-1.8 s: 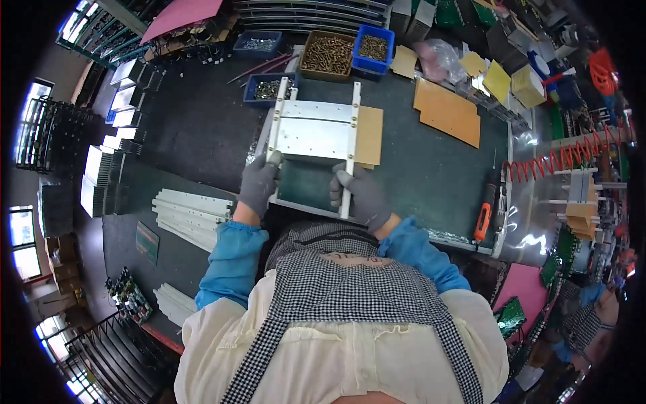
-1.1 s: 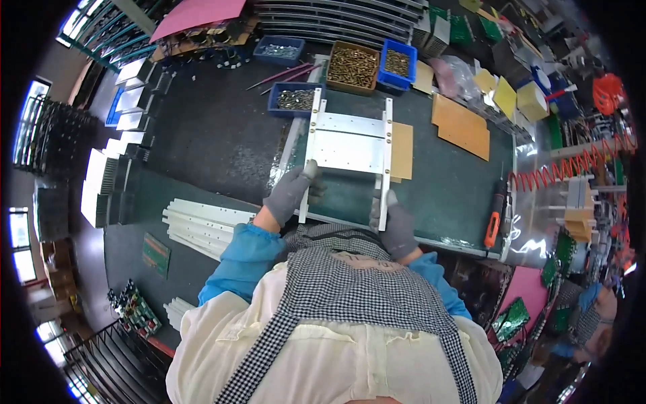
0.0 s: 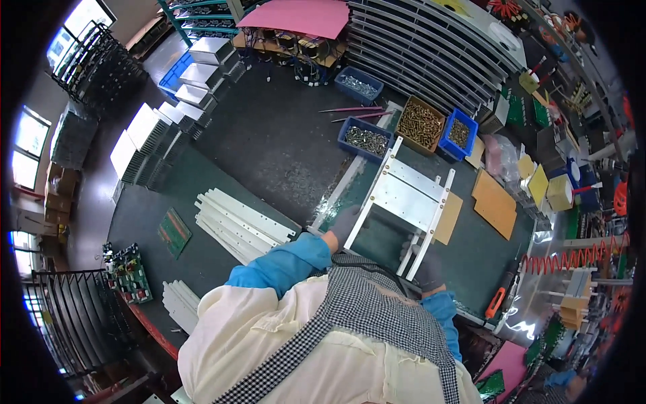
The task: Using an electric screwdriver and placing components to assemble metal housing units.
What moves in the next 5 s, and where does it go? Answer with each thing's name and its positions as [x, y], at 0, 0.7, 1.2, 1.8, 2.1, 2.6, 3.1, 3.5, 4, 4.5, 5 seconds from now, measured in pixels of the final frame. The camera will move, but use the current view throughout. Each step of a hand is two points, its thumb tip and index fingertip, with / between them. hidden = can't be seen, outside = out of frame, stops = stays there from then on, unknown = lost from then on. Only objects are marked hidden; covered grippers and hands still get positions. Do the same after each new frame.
metal housing assembly with white rails: [407, 197] [280, 111] [268, 92] [265, 81] stops
staggered bundle of narrow aluminium heat sinks: [180, 118] [180, 118] [180, 118] [180, 118] [180, 118] [184, 117] [199, 126] [263, 161] [251, 179] [242, 185] [242, 185]
left hand: [365, 212]/[369, 214] [257, 150]/[265, 155] [268, 130]/[274, 129] [230, 128]/[226, 132] [215, 120]/[205, 134] [208, 132]/[199, 143] [235, 143]/[219, 151] [294, 198]/[282, 189] [258, 178]/[257, 176] [185, 119]/[174, 124] [220, 98]/[194, 93]
right hand: [414, 245]/[411, 236] [322, 141]/[317, 138] [305, 94]/[302, 93] [351, 76]/[347, 74] [237, 119]/[235, 111] [206, 130]/[210, 113] [233, 148]/[235, 130] [304, 188]/[305, 165] [283, 201]/[275, 181] [277, 165]/[275, 151] [280, 167]/[273, 158]

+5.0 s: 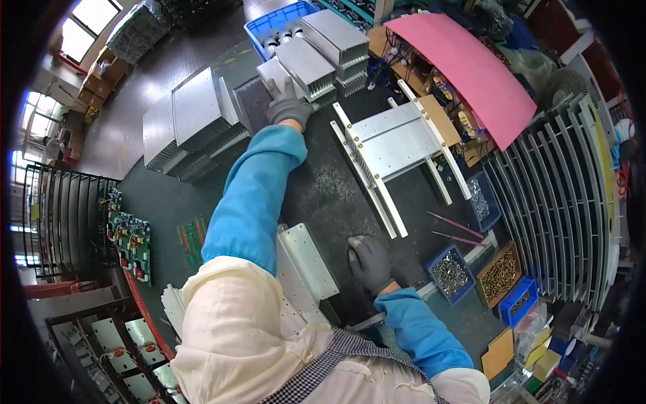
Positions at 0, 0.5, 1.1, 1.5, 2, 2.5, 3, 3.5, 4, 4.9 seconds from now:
narrow aluminium heat sink: [276, 77] [269, 88] [272, 81] [262, 80] [268, 78] [265, 150] [309, 274] [333, 270] [336, 254] [337, 260]
narrow aluminium heat sink: [282, 79] [276, 90] [277, 84] [269, 83] [274, 81] [272, 161] [317, 276] [338, 272] [340, 256] [340, 262]
left hand: [318, 108]/[286, 80] [292, 122]/[265, 94] [307, 113]/[276, 86] [284, 117]/[258, 90] [290, 110]/[257, 87] [238, 165]/[248, 160] [307, 319]/[289, 275] [298, 279]/[269, 252] [303, 281]/[283, 250] [323, 107]/[307, 106]
right hand: [353, 253]/[351, 241] [354, 252]/[352, 243] [352, 253]/[349, 242] [351, 251]/[350, 243] [354, 252]/[351, 241] [352, 250]/[349, 240] [324, 260]/[323, 229] [321, 270]/[309, 234] [325, 229]/[325, 225] [352, 259]/[349, 248]

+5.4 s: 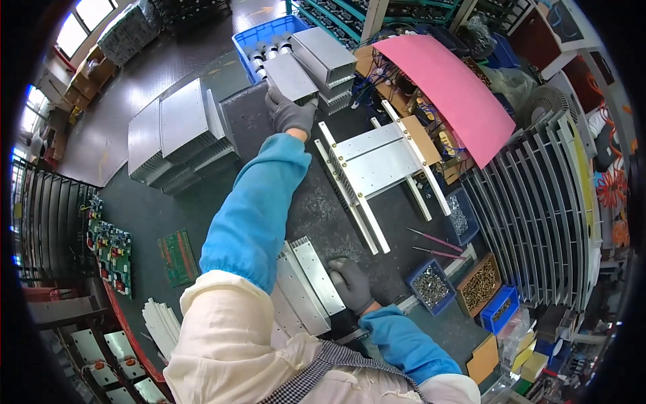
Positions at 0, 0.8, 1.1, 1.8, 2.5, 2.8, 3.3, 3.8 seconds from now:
narrow aluminium heat sink: [318, 276] [318, 276] [315, 270] [335, 256] [444, 354] [444, 380] [445, 387] [477, 374]
narrow aluminium heat sink: [321, 278] [321, 278] [318, 272] [332, 261] [439, 355] [440, 383] [442, 391] outside
wide aluminium heat sink: [290, 79] [305, 93] [240, 173] [239, 317] [403, 385] [382, 337] [417, 399] [417, 399]
wide aluminium heat sink: [294, 84] [310, 100] [255, 187] [260, 329] [400, 390] [381, 344] [416, 403] [416, 403]
left hand: [315, 99]/[268, 85] [288, 89]/[299, 95] [179, 199]/[220, 177] [184, 342]/[222, 297] [354, 383]/[375, 339] [355, 336]/[352, 303] [432, 401]/[441, 376] [456, 388]/[470, 371]
right hand: [334, 274]/[333, 264] [343, 268]/[345, 255] [320, 297]/[328, 262] [356, 284]/[360, 262] [432, 377]/[445, 365] [432, 401]/[438, 389] outside/[442, 394] outside

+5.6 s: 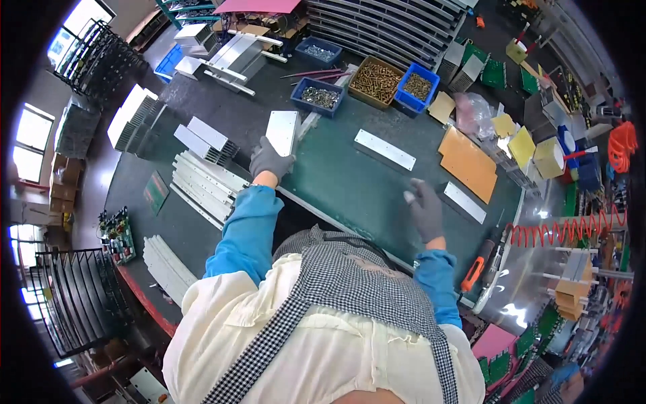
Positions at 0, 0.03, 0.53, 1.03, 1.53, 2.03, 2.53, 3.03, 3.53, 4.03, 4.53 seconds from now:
wide aluminium heat sink: [282, 132] [281, 133] [356, 169] [384, 195] [367, 194] [372, 186] [377, 179] [377, 173] stops
wide aluminium heat sink: [286, 135] [285, 136] [361, 175] [459, 201] [436, 239] [442, 227] stops
left hand: [292, 159]/[265, 141] [291, 159]/[264, 142] [328, 196]/[336, 159] [344, 212]/[362, 170] [333, 195]/[359, 171] [340, 186]/[358, 153] [352, 189]/[362, 149] [363, 186]/[348, 141] [364, 183]/[350, 139] stops
right hand: [412, 193]/[418, 179] [408, 196]/[413, 183] [375, 199]/[375, 173] [442, 214]/[452, 200] [421, 249]/[436, 217] [429, 240]/[440, 205] [419, 221]/[438, 191] [397, 182]/[409, 174] [399, 182]/[408, 172] stops

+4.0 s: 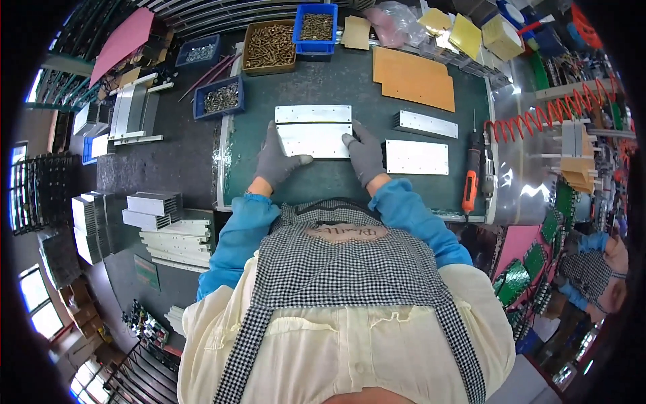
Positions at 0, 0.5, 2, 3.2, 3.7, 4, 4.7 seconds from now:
narrow aluminium heat sink: [313, 114] [315, 113] [286, 117] stops
wide aluminium heat sink: [314, 140] [310, 137] [272, 145] stops
left hand: [309, 159]/[273, 121] [306, 158]/[273, 119] [402, 142]/[376, 120] [410, 149]/[382, 125] [367, 156]/[347, 143] [373, 64]/[345, 42] [358, 46]/[334, 23]
right hand: [346, 136]/[351, 122] [341, 135]/[345, 121] [439, 150]/[447, 135] [444, 153]/[451, 140] [437, 98]/[443, 75] [441, 108]/[441, 91] [463, 127]/[462, 115]

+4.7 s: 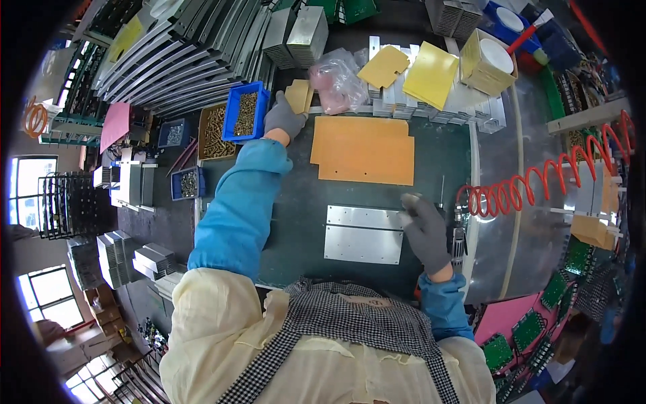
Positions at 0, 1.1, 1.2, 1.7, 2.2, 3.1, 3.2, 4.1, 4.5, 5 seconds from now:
small tan insulating card: [297, 97] [391, 241] [390, 242] [386, 239] [398, 242] [392, 237] stops
small tan insulating card: hidden [297, 100] [296, 101] [291, 149] [333, 251] [258, 233] [263, 229] [242, 244] stops
left hand: [304, 116]/[278, 93] [303, 124]/[278, 100] [299, 126]/[276, 102] [272, 161]/[278, 145] [293, 244]/[329, 236] [252, 226]/[232, 209] [258, 223]/[237, 205] [193, 299]/[188, 309] [192, 297]/[190, 307] [203, 300]/[187, 303]
right hand: [404, 217]/[406, 200] [399, 245]/[409, 223] [398, 246]/[414, 221] [396, 238]/[418, 209] [403, 242]/[423, 218] [267, 233]/[271, 226] [271, 230]/[274, 223] [275, 216]/[279, 202] [250, 257]/[248, 243] [254, 266]/[249, 254]

